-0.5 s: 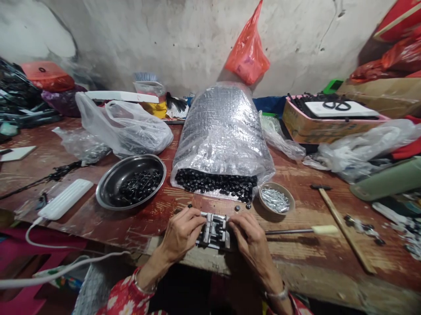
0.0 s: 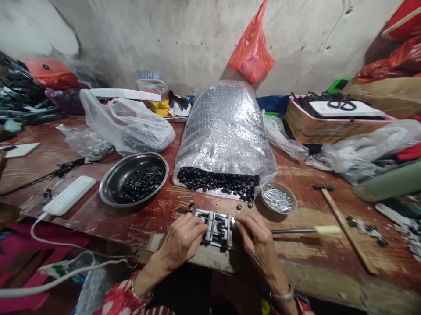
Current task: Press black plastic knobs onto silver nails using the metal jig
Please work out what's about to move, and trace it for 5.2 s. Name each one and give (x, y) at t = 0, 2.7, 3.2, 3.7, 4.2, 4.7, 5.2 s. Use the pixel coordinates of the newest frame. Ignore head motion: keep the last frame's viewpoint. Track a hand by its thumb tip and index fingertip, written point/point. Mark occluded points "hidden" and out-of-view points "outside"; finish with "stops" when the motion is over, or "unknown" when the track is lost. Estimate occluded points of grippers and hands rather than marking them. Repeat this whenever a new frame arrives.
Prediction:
metal jig lever with cream handle: (299, 231) hidden hidden (288, 265) (309, 244) (295, 230) (295, 230)
black plastic knob: (191, 205) hidden hidden hidden hidden (183, 201) (188, 203)
black plastic knob: (239, 207) (239, 207) (239, 207) (239, 207) (239, 207) (235, 204) (233, 216)
silver nails with black knobs: (204, 227) (198, 228) (199, 227) (201, 225) (145, 192) hidden hidden
left hand: (201, 230)/(208, 229) (204, 238)/(203, 213) (197, 230)/(205, 220) (201, 230)/(206, 227) (151, 189)/(150, 189) (183, 202)/(183, 202) (186, 203)/(192, 198)

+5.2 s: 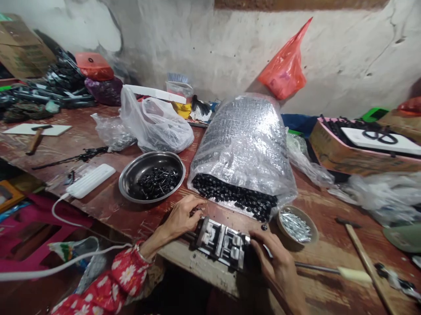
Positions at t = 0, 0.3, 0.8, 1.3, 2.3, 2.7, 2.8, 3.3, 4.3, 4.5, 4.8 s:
black plastic knob: (203, 212) (211, 226) (210, 233) (209, 234) (209, 238) hidden hidden hidden hidden hidden hidden
black plastic knob: (251, 236) (236, 253) (234, 252) (230, 251) (228, 251) (230, 252) (230, 250) hidden hidden hidden hidden
left hand: (199, 211)/(206, 207) (209, 228)/(213, 229) (208, 235)/(212, 233) (207, 237)/(213, 235) (209, 239)/(212, 238) (208, 241)/(211, 237) (208, 241)/(211, 237) stops
right hand: (253, 241)/(249, 234) (241, 259)/(238, 252) (239, 256)/(236, 250) (235, 254)/(233, 248) (233, 254)/(233, 247) (234, 254)/(232, 250) (234, 254)/(232, 252) (235, 253)/(231, 249) (287, 221)/(283, 222) (294, 222)/(289, 222) (303, 217)/(298, 220)

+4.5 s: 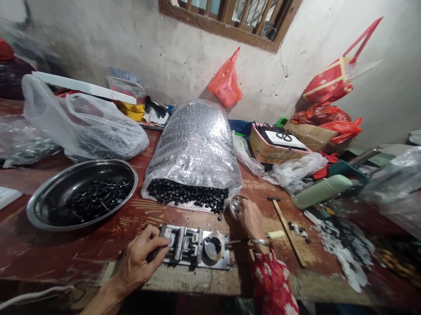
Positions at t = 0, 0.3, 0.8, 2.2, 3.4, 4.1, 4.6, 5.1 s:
small bunch of silver nails: (239, 207) (243, 203) (247, 206) (190, 233) (211, 241) (181, 239) hidden hidden
left hand: (163, 246)/(168, 244) (163, 247)/(168, 243) (163, 245)/(167, 242) (172, 238)/(178, 241) (166, 236)/(170, 236) (172, 246)/(173, 242) (169, 250)/(173, 246) (172, 250)/(173, 245)
right hand: (241, 207)/(238, 208) (245, 201)/(243, 204) (246, 204)/(248, 206) (195, 234)/(193, 231) (215, 247)/(215, 241) (190, 243)/(180, 238) stops

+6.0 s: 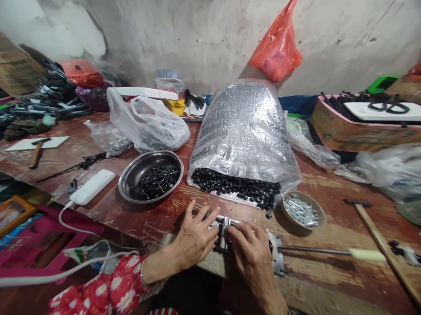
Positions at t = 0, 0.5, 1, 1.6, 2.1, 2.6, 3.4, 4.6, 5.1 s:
left hand: (218, 236)/(218, 229) (220, 233)/(218, 225) (218, 244)/(216, 234) (217, 247)/(217, 232) (218, 251)/(218, 224) (214, 222)/(214, 217) (214, 239)/(218, 231) (215, 211)/(213, 212) (215, 213)/(213, 213)

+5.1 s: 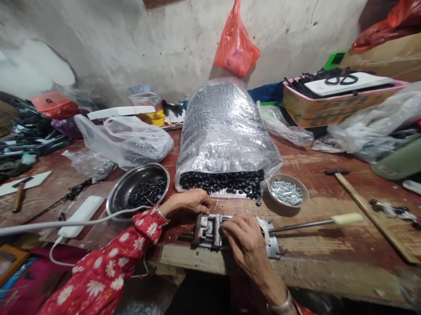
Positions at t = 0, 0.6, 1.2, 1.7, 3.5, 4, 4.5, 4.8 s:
metal jig lever with cream handle: (312, 223) (312, 223) (312, 223) (312, 223) (303, 259) (314, 225) (310, 225) (310, 225)
black plastic knob: hidden hidden hidden hidden hidden (209, 189) (207, 203) (205, 217)
black plastic knob: (259, 203) (259, 203) (259, 203) (259, 203) (259, 203) (259, 203) (257, 201) (256, 212)
left hand: (207, 214)/(205, 215) (199, 209)/(200, 214) (208, 230)/(208, 236) (209, 234)/(209, 238) (199, 210)/(200, 204) (208, 194)/(212, 191) (206, 208)/(211, 205) (206, 219)/(210, 215)
right hand: (228, 230)/(222, 229) (220, 199)/(218, 205) (232, 210)/(226, 214) (229, 222)/(221, 225) (319, 267)/(308, 262) (282, 221)/(274, 215) (260, 202)/(257, 206) (256, 209)/(254, 207)

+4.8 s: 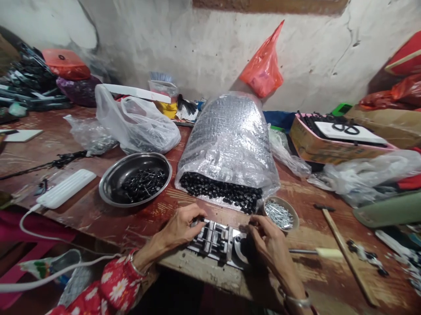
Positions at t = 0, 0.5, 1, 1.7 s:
black plastic knob: (250, 227) (225, 232) stops
right hand: (251, 224)/(249, 222) (230, 236)/(222, 235) (224, 233)/(220, 230) (223, 231)/(222, 234)

